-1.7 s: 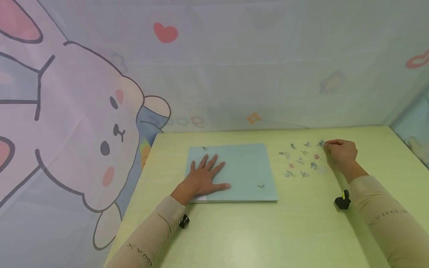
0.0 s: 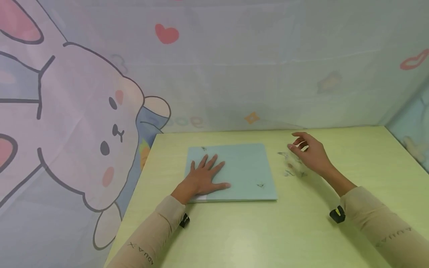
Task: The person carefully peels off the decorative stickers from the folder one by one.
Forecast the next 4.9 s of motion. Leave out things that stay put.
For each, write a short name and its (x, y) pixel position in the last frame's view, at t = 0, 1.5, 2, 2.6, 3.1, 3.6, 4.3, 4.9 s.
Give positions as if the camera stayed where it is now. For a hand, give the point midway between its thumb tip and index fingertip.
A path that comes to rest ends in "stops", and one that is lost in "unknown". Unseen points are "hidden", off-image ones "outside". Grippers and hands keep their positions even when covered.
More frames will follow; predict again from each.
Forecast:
small green sprig sticker: (261, 185) (261, 185) (261, 185) (261, 185) (261, 186) (261, 183) (264, 181) (272, 170)
right hand: (284, 139) (257, 180) (257, 184) (257, 185) (258, 184) (258, 180) (261, 177) (271, 168)

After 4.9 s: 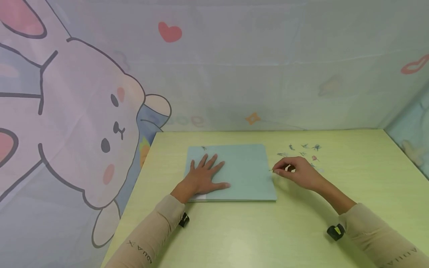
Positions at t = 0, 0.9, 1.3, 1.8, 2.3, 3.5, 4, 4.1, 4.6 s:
small green sprig sticker: (271, 170) (276, 168) (286, 162) (310, 149) (324, 151) (324, 155) (324, 155) (324, 155) hidden
right hand: (270, 169) (273, 165) (284, 160) (305, 147) (319, 148) (322, 150) (324, 148) (324, 147) (301, 140)

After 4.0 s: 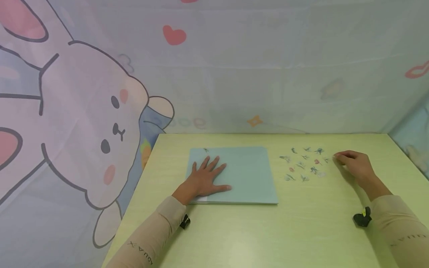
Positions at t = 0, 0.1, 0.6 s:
right hand: (326, 153) (326, 152) (303, 144)

